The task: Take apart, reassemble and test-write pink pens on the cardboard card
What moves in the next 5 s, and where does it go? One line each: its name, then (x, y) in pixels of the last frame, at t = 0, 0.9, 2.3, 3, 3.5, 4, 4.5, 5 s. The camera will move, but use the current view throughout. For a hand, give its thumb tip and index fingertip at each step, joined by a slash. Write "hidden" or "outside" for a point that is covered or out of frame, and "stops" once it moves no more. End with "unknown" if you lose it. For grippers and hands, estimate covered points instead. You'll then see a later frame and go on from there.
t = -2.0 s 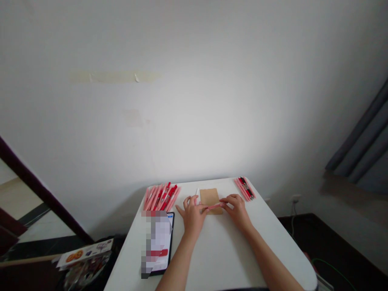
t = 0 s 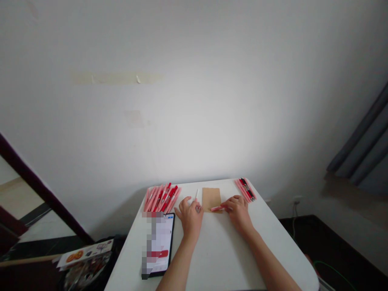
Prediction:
pink pen barrel: (217, 209) (223, 206) (209, 205) (205, 204) stops
left hand: (199, 207)/(199, 206) (200, 210)/(200, 208) (207, 209)/(206, 210) (204, 209)/(203, 212) (204, 210)/(203, 212) (204, 210)/(202, 212) (200, 204)/(198, 205) (193, 205)/(193, 206)

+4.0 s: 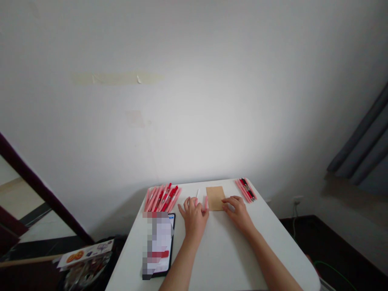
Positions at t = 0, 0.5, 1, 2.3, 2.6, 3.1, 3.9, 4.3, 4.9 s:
white pen refill: (198, 193) (198, 193) (198, 194) (218, 205) (219, 205) (217, 203) (219, 200) stops
pink pen grip section: hidden hidden (196, 202) (211, 207) (210, 207) (203, 205) (202, 201) (197, 200) (189, 201)
left hand: (205, 210)/(203, 212) (201, 204)/(199, 205) (194, 205)/(194, 206) (206, 207)/(208, 206) (205, 206)/(207, 206) (200, 205)/(202, 204) (196, 204)/(198, 202) (192, 204)/(192, 204) (188, 206)/(186, 205)

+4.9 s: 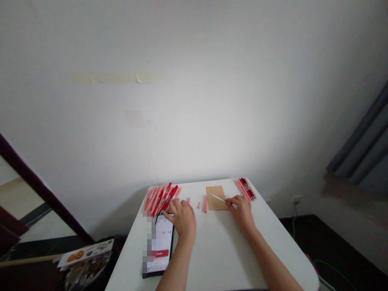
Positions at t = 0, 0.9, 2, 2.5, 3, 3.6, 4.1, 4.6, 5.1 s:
white pen refill: (218, 198) (219, 199) (218, 198) (214, 204) stops
left hand: (187, 205)/(185, 205) (188, 204)/(185, 204) (186, 205)/(184, 204) (202, 205)/(200, 199) (198, 205)/(199, 204) (190, 205)/(191, 203) (190, 206)/(191, 203) (189, 206)/(190, 203) (195, 205)/(194, 203)

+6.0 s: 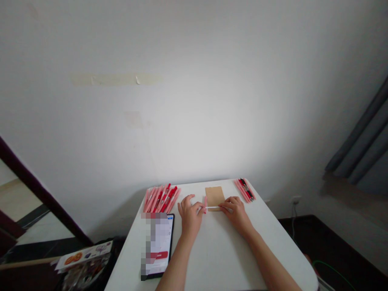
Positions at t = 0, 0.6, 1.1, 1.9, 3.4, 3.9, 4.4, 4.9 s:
white pen refill: (212, 208) (196, 197) stops
left hand: (203, 209)/(204, 209) (190, 204)/(191, 203) (195, 208)/(194, 209) (196, 205)/(192, 202) (197, 212)/(189, 200) stops
right hand: (221, 207)/(218, 206) (225, 205)/(220, 200) (225, 205)/(219, 202) (225, 205)/(220, 202) (216, 203)/(211, 202) (202, 207)/(199, 205) (203, 208)/(198, 205) (207, 200)/(204, 197)

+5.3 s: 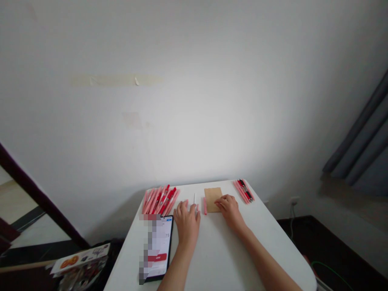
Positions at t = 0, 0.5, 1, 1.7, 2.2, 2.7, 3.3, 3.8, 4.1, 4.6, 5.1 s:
small pink pen tip cone: (197, 207) (197, 208) (198, 210) (206, 210) stops
left hand: (196, 212)/(196, 206) (196, 209)/(196, 207) (199, 210)/(200, 210) (204, 211)/(205, 211) (203, 211)/(205, 210) (203, 211)/(205, 211) (206, 214)/(207, 213) stops
right hand: (218, 203)/(215, 203) (219, 203)/(216, 205) (220, 203)/(216, 202) (212, 210)/(211, 210) (213, 210)/(210, 210) (212, 211)/(209, 209) (211, 211)/(211, 214) (212, 212)/(209, 211) (212, 211)/(212, 211) stops

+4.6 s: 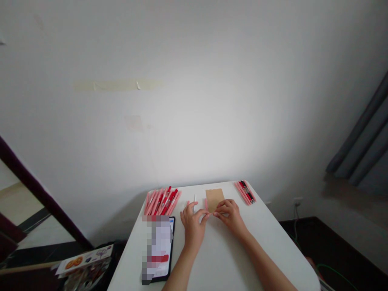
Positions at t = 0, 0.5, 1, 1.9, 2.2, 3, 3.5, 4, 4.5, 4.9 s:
pink pen barrel: (206, 205) (206, 205) (206, 205) (206, 205) (206, 205) (207, 210) (207, 210) (212, 206) (212, 210) (212, 211)
small pink pen tip cone: (209, 213) (209, 213) (209, 214) (201, 209) (199, 209) (199, 208) (199, 208) (200, 208) (205, 210) (206, 211)
left hand: (207, 215)/(208, 214) (207, 215)/(208, 213) (208, 215)/(209, 213) (200, 212)/(201, 210) (197, 211)/(199, 210) (197, 210)/(198, 208) (197, 209)/(198, 208) (199, 210)/(200, 209) (204, 212)/(205, 211) (205, 213)/(206, 211)
right hand: (214, 212)/(214, 214) (214, 211)/(214, 213) (214, 210)/(214, 213) (216, 209)/(214, 206) (216, 208)/(211, 206) (209, 211)/(204, 214) (209, 210)/(206, 211) (215, 207)/(211, 205) stops

